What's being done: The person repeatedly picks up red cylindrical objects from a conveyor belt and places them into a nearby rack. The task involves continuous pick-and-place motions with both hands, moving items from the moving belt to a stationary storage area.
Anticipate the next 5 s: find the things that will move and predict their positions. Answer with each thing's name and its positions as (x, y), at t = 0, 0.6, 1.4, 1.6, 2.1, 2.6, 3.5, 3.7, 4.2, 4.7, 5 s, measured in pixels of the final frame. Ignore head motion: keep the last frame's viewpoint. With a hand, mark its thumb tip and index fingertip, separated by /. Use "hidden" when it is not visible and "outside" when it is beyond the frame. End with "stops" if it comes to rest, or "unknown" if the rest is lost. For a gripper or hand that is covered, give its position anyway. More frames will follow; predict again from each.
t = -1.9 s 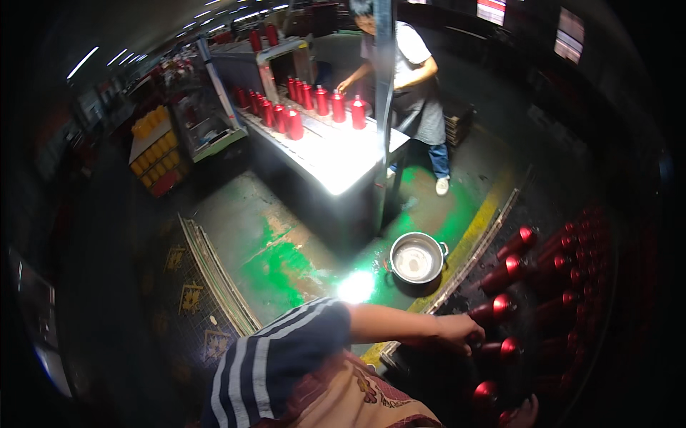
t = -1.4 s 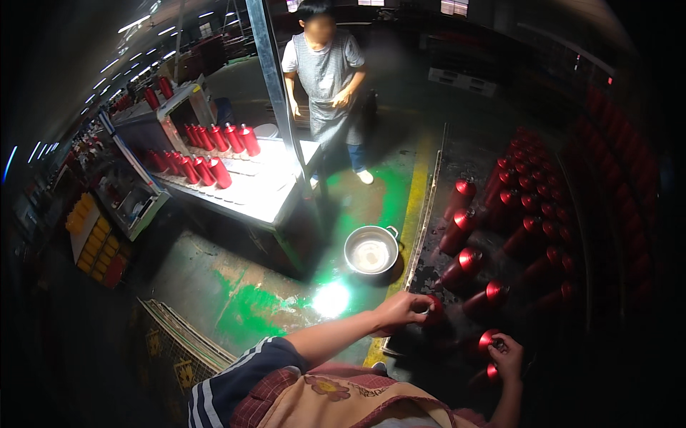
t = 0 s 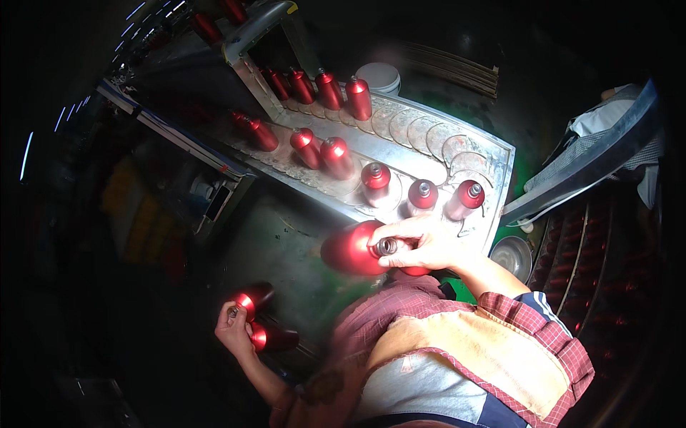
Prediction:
pair of red metal bottles: (260, 319) (303, 28) (336, 48) (336, 48) (336, 48) hidden hidden hidden hidden hidden hidden
pair of red metal bottles: (367, 251) (422, 58) (375, 67) (375, 67) (375, 67) hidden hidden hidden hidden hidden hidden
pair of red metal bottles: hidden hidden hidden hidden hidden hidden (612, 264) (612, 262) (606, 283) (562, 333) (474, 352)
pair of red metal bottles: hidden hidden hidden hidden hidden hidden (615, 308) (611, 310) (601, 317) (583, 342) (553, 351)
left hand: (242, 308)/(236, 302) (299, 25)/(303, 16) (331, 39)/(336, 37) (322, 23)/(324, 22) (411, 59)/(405, 75) (534, 297)/(532, 298) (621, 249)/(624, 249) (622, 250)/(623, 251) (614, 290)/(614, 284) (572, 335)/(574, 328) (491, 356)/(491, 349)
right hand: (388, 265)/(379, 244) (418, 30)/(422, 17) (392, 49)/(396, 45) (385, 36)/(388, 28) (423, 109)/(424, 94) (525, 305)/(529, 298) (614, 320)/(619, 320) (617, 311)/(621, 309) (605, 319)/(609, 310) (589, 345)/(594, 342) (563, 358)/(568, 354)

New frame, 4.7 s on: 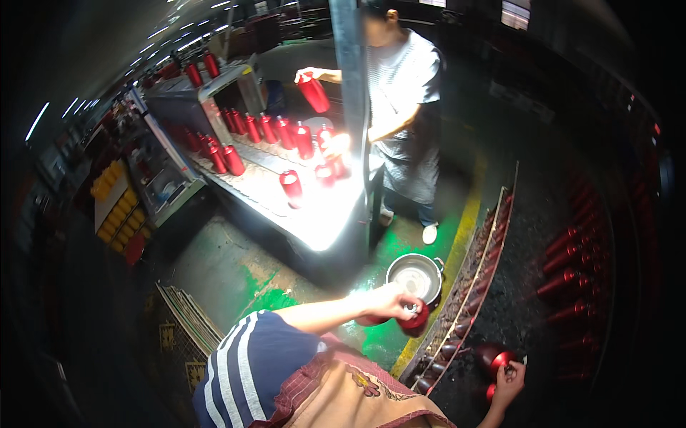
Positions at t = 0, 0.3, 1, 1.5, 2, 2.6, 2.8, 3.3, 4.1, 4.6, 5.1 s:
pair of red metal bottles: (399, 316) (260, 286) (170, 222) (177, 181) (192, 147) (198, 138) (195, 144) (201, 132) (189, 123) hidden hidden
pair of red metal bottles: (493, 368) (393, 351) (209, 174) (261, 155) (281, 151) (246, 151) (250, 153) (264, 160) stops
left hand: (410, 318)/(417, 310) (262, 283)/(265, 277) (161, 210)/(161, 207) (173, 163)/(173, 161) (188, 134)/(189, 132) (207, 123)/(210, 119) (197, 123)/(196, 124) (203, 119)/(204, 119) (185, 103)/(186, 103) (200, 120)/(201, 116) (203, 125)/(205, 120)
right hand: (500, 370)/(508, 365) (403, 358)/(412, 352) (204, 165)/(208, 161) (254, 145)/(259, 144) (293, 128)/(298, 123) (235, 149)/(245, 142) (243, 147)/(249, 144) (265, 134)/(273, 126) (256, 98)/(261, 92) (245, 117)/(248, 111) (224, 136)/(226, 127)

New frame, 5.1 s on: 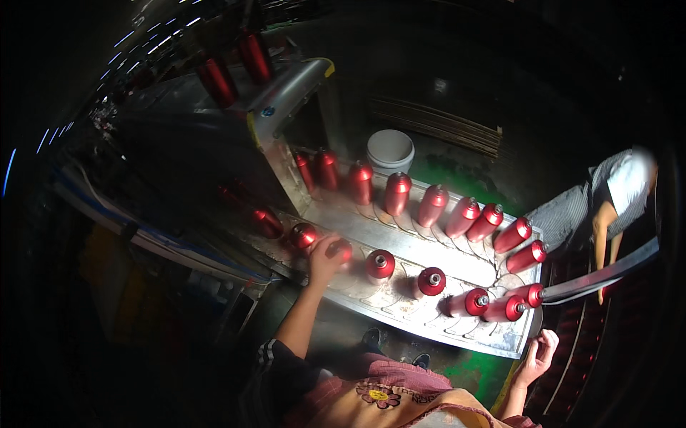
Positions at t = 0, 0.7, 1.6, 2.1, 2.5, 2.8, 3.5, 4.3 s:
red metal bottle: hidden hidden (626, 281) (618, 286) (569, 268) (551, 260) (612, 278) (624, 298)
red metal bottle: hidden hidden (631, 299) (625, 307) (607, 298) (585, 288) (620, 314) (621, 320)
left hand: (340, 253)/(338, 240) (538, 350)/(530, 356) (621, 292)/(628, 287) (618, 283)/(622, 276) (575, 261)/(573, 270) (557, 264)/(556, 274) (615, 270)/(616, 263) (626, 290)/(632, 286)
right hand: (534, 338)/(541, 328) (557, 367)/(563, 360) (623, 306)/(630, 301) (623, 307)/(628, 304) (611, 303)/(607, 297) (589, 281)/(587, 276) (618, 316)/(623, 308) (626, 315)/(632, 310)

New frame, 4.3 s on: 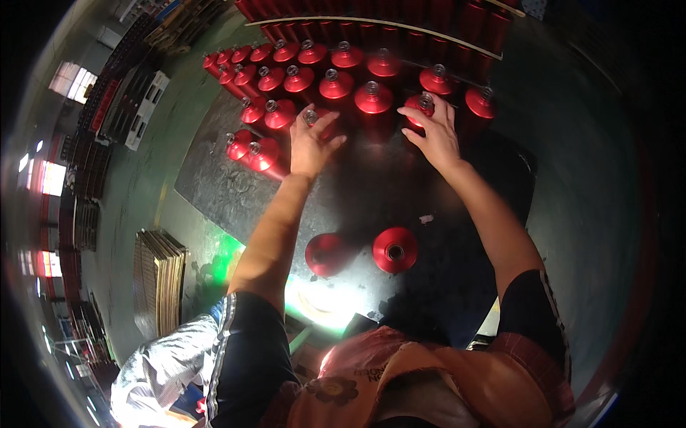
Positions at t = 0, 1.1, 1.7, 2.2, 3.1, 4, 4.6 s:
red metal bottle: (317, 124) (266, 326) (270, 292) (278, 248) stops
red metal bottle: (418, 116) (300, 322) (429, 306) (460, 266) stops
red metal bottle: (374, 105) (374, 105) (374, 105) (374, 105) (286, 171) (265, 327) (365, 294)
red metal bottle: (479, 109) (479, 109) (479, 109) (479, 109) (528, 169) (313, 328) (455, 307)
left hand: (340, 139)/(336, 114) (267, 322)/(280, 313) (255, 288)/(246, 273) (290, 233)/(282, 210) (249, 180)/(233, 147) (249, 312)/(263, 305) (380, 313)/(390, 305)
right hand: (408, 132)/(402, 109) (302, 313)/(292, 312) (443, 304)/(444, 277) (467, 272)/(465, 253) (571, 174)/(573, 143) (326, 306)/(311, 297) (436, 325)/(430, 319)

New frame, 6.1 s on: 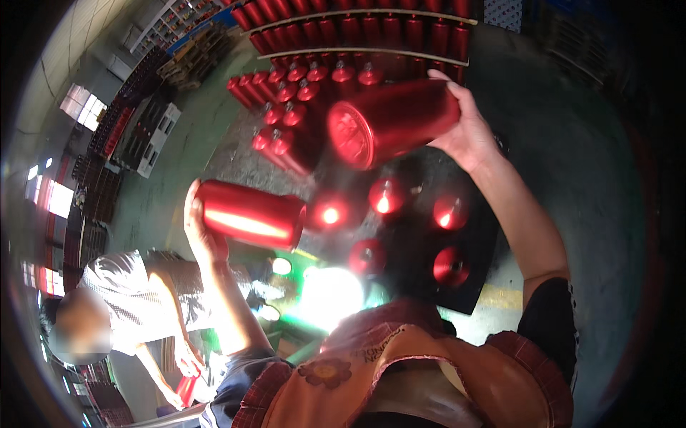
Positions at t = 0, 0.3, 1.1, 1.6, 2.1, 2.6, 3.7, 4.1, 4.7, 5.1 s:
red metal bottle: (367, 257) (367, 257) (367, 257) (367, 257) (367, 257) (362, 266) outside outside outside outside
red metal bottle: (450, 266) (450, 266) (450, 266) (450, 266) (450, 266) (450, 266) (373, 417) outside outside outside
red metal bottle: (251, 215) (261, 316) (272, 310) (307, 242) (323, 231) (334, 278) outside outside outside outside
red metal bottle: (392, 121) (267, 271) (398, 299) (515, 209) (482, 207) (498, 260) (407, 408) outside outside outside
left hand: (198, 198)/(201, 180) (239, 290)/(254, 277) (254, 287)/(268, 282) (311, 243)/(307, 228) (318, 229)/(320, 218) (373, 264)/(378, 236) outside outside outside outside
right hand: (453, 83)/(429, 73) (293, 237)/(268, 245) (420, 247)/(389, 240) (518, 213)/(522, 194) (483, 210)/(478, 196) (487, 246)/(480, 224) (393, 401)/(383, 398) outside outside outside

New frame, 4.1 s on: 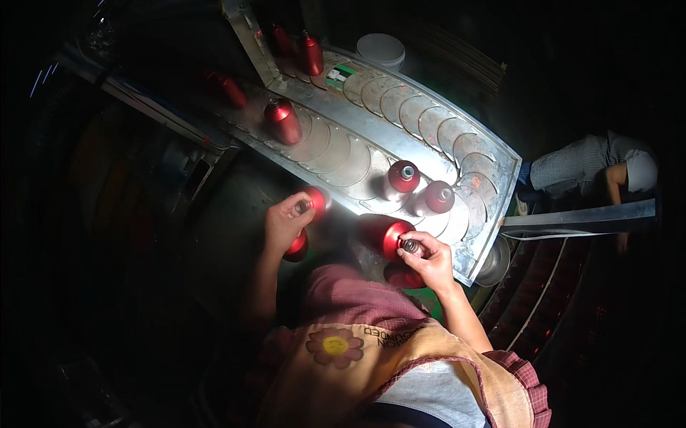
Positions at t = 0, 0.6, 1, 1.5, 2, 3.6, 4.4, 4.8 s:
red metal bottle: (585, 299) (585, 299) (585, 299) (585, 299) (585, 299) (585, 299) (528, 196) (412, 263)
red metal bottle: (578, 327) (578, 327) (578, 327) (578, 327) (578, 327) (578, 327) (546, 227) (529, 235)
red metal bottle: hidden hidden hidden hidden hidden (520, 126) (519, 168) (420, 301)
red metal bottle: hidden hidden hidden hidden hidden (576, 231) (566, 254) (557, 267)
red metal bottle: (312, 203) (318, 134) (336, 145) hidden hidden hidden hidden hidden
red metal bottle: (388, 236) (408, 212) (436, 86) (371, 83) (346, 67) hidden hidden hidden
red metal bottle: (295, 245) (297, 181) (307, 168) hidden hidden hidden hidden hidden
red metal bottle: (405, 275) (442, 196) (431, 167) hidden hidden hidden hidden hidden
left hand: (314, 211)/(313, 205) (323, 148)/(316, 122) (341, 154)/(344, 149) (355, 127)/(353, 117) (320, 136)/(318, 122) (549, 118)/(550, 118) (559, 194)/(563, 188) (439, 273)/(439, 263)
right hand: (402, 256)/(405, 241) (400, 183)/(404, 165) (482, 61)/(484, 47) (376, 61)/(378, 55) (446, 182)/(449, 179) (583, 232)/(593, 230) (576, 221)/(578, 216) (560, 255)/(564, 245)

